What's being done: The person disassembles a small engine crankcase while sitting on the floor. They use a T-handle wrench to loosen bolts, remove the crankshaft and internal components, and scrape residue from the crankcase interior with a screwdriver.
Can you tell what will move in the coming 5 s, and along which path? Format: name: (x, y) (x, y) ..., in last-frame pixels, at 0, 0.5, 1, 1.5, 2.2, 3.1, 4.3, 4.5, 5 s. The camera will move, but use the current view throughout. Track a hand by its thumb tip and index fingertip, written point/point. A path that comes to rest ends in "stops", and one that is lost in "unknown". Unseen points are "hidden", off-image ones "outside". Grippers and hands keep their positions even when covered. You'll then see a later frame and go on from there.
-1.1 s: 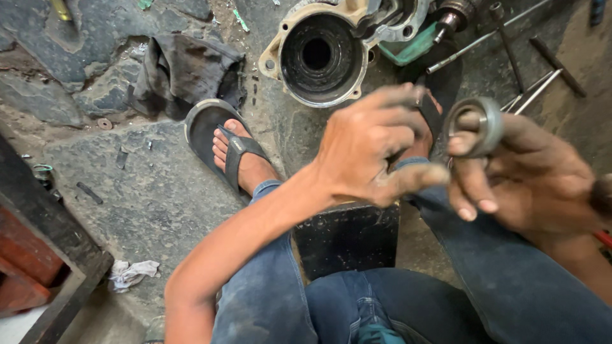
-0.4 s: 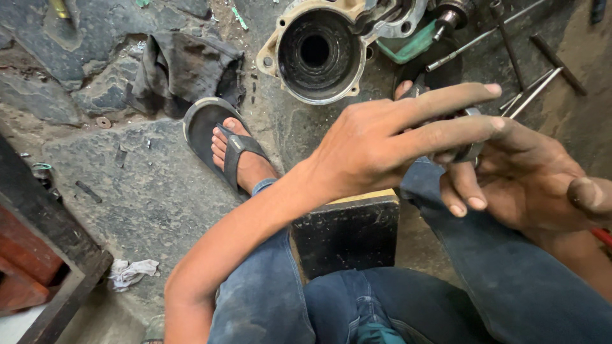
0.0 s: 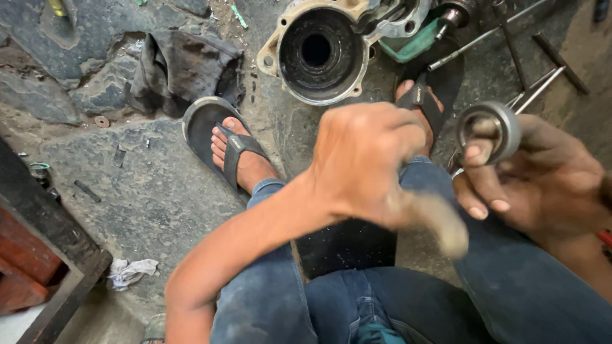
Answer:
steel ring bearing: (488, 133) (488, 134) (481, 145) (526, 113) (584, 105) hidden outside hidden hidden
left hand: (451, 239)/(403, 156) (453, 195)/(466, 95) (427, 144)/(474, 112) (395, 143)/(381, 141) (398, 150)/(404, 153) (464, 210)/(493, 98) (446, 251)/(494, 182) (439, 221)/(474, 140) (497, 242)/(573, 174)
right hand: (609, 167)/(490, 129) (603, 171)/(488, 131) (588, 182)/(476, 145) (596, 139)/(510, 115) outside/(575, 113) (474, 170)/(427, 137) outside/(546, 166) outside/(559, 145) (565, 218)/(469, 154)

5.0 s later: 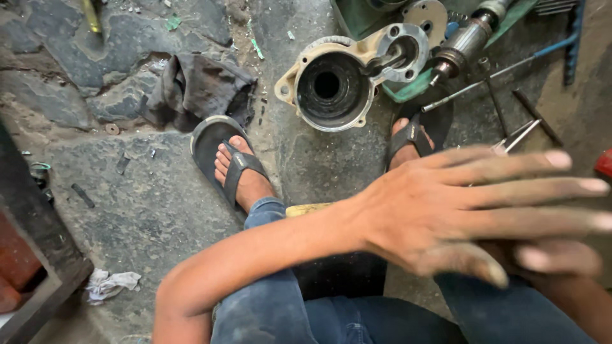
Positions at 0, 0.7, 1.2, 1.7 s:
steel ring bearing: hidden hidden (600, 188) (433, 223)
left hand: (479, 275)/(544, 216) (482, 266)/(565, 176) (423, 191)/(452, 135) (445, 222)/(500, 167)
right hand: (539, 256)/(456, 192) (530, 244)/(442, 177) outside/(521, 158) (573, 263)/(473, 186)

